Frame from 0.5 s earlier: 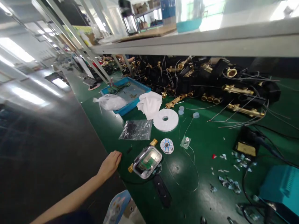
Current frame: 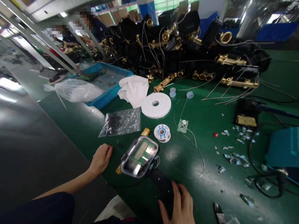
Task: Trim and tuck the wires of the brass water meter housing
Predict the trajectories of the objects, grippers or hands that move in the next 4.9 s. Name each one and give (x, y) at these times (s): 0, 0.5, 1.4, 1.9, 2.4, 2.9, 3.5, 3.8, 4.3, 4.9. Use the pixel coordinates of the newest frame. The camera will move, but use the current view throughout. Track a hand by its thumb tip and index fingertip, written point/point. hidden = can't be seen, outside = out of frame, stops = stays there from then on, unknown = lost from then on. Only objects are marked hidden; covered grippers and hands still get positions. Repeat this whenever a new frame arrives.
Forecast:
black plastic cover: (164, 185) (168, 186) (175, 186) (209, 151) (207, 153) stops
brass water meter with clear-lidded housing: (139, 156) (139, 156) (139, 156) (139, 156) (134, 157) (129, 163) (121, 172) (118, 174) (114, 178) (93, 198)
blue-handled cutting pliers: (220, 215) (220, 215) (220, 215) (220, 215) outside outside outside (223, 223) (200, 215) (189, 203)
left hand: (112, 149)/(111, 152) (110, 151)/(110, 151) (108, 154)/(110, 143) (108, 167)/(114, 149) (123, 156)/(128, 146) (120, 151)/(126, 153) (116, 154)/(131, 148) (120, 154)/(132, 151) (123, 164)/(128, 155) (120, 173)/(128, 161)

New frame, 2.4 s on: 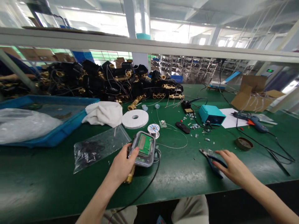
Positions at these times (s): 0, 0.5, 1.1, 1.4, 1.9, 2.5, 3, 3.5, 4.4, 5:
brass water meter with clear-lidded housing: (142, 152) (140, 161) (140, 161) (142, 157) (143, 156) (144, 156) (142, 155) (142, 155) (134, 159) (134, 160)
blue-handled cutting pliers: (213, 161) (213, 160) (211, 162) (209, 160) (198, 156) (190, 154) (188, 152) (192, 154) (162, 163) (155, 160)
left hand: (137, 148)/(134, 146) (130, 150)/(133, 154) (133, 144)/(138, 144) (137, 142)/(142, 142) (142, 149)/(141, 143) (147, 147)/(149, 137) (180, 143)/(179, 143) (172, 132)/(169, 135) (134, 146)/(138, 145) (133, 146)/(139, 143)
right hand: (213, 162)/(214, 152) (214, 171)/(216, 158) (216, 173)/(214, 162) (219, 171)/(212, 161) (203, 166)/(195, 156) (196, 163)/(189, 151) (194, 165)/(185, 156) (196, 165)/(188, 157) (162, 168)/(156, 158) (153, 164)/(151, 156)

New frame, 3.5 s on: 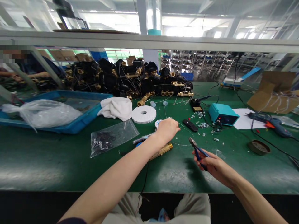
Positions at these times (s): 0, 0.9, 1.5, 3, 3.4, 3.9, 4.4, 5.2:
brass water meter with clear-lidded housing: (149, 146) (141, 149) (142, 150) (144, 149) (145, 149) (146, 150) (147, 149) (149, 151)
blue-handled cutting pliers: (198, 152) (166, 157) (160, 154) (158, 148) (159, 148) (158, 152) (158, 151) (167, 157)
left hand: (179, 128)/(175, 130) (142, 138)/(145, 138) (141, 138)/(146, 136) (143, 141)/(147, 138) (142, 138)/(145, 138) (143, 140)/(145, 138) (143, 138)/(144, 137) (122, 142)/(123, 141)
right hand: (201, 162)/(194, 154) (167, 162)/(161, 151) (159, 156)/(157, 149) (159, 151)/(157, 147) (158, 152)/(157, 146) (157, 154)/(156, 149) (156, 152)/(156, 152) (163, 157)/(165, 154)

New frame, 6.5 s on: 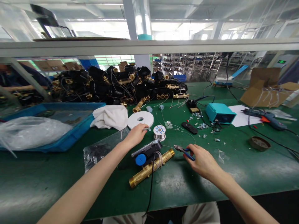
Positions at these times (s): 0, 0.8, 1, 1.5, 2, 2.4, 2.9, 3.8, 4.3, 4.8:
brass water meter with clear-lidded housing: (149, 160) (149, 160) (149, 160) (149, 160) (148, 160) (149, 160) (148, 160) (154, 163) (151, 160) (148, 157)
blue-handled cutting pliers: (185, 152) (199, 166) (197, 166) (175, 154) (167, 152) (167, 149) (165, 147) (188, 164) (189, 164) (172, 164)
left hand: (147, 131)/(150, 128) (191, 122)/(192, 119) (196, 121)/(195, 106) (157, 136)/(160, 135) (154, 142)/(155, 141) (154, 141)/(156, 141) (154, 141)/(156, 141) (188, 126)/(187, 127) (164, 133)/(163, 130) (155, 180)/(161, 177)
right hand: (187, 155)/(187, 152) (200, 170)/(199, 168) (199, 169)/(199, 169) (177, 158)/(177, 154) (167, 155)/(169, 153) (166, 152)/(167, 149) (166, 149)/(168, 146) (189, 165)/(192, 171) (186, 166)/(190, 172) (163, 168)/(162, 166)

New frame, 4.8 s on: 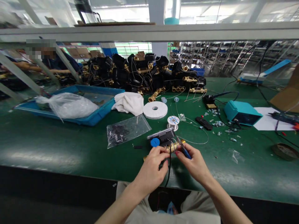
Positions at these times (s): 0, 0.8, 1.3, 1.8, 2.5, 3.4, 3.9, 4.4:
blue-handled cutting pliers: (185, 150) (189, 148) (189, 149) (187, 155) (186, 153) (188, 152) (189, 147) (176, 138)
left hand: (167, 160)/(174, 159) (160, 155)/(159, 157) (160, 157)/(161, 158) (164, 161)/(164, 162) (161, 156)/(162, 156) (165, 156)/(165, 158) (151, 139)/(142, 133) (158, 137)/(153, 137)
right hand: (176, 152)/(175, 151) (183, 151)/(183, 151) (182, 151)/(182, 152) (179, 157)/(181, 159) (179, 156)/(181, 158) (181, 154)/(181, 155) (183, 149)/(183, 150) (178, 141)/(178, 139)

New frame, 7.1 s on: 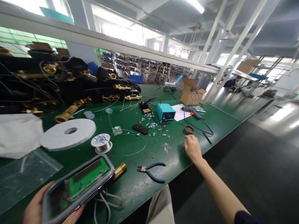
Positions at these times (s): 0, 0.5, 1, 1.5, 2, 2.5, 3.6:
thin metal tweezers: (207, 138) (188, 141) (158, 147) (92, 177) (90, 179) (85, 181) (98, 182)

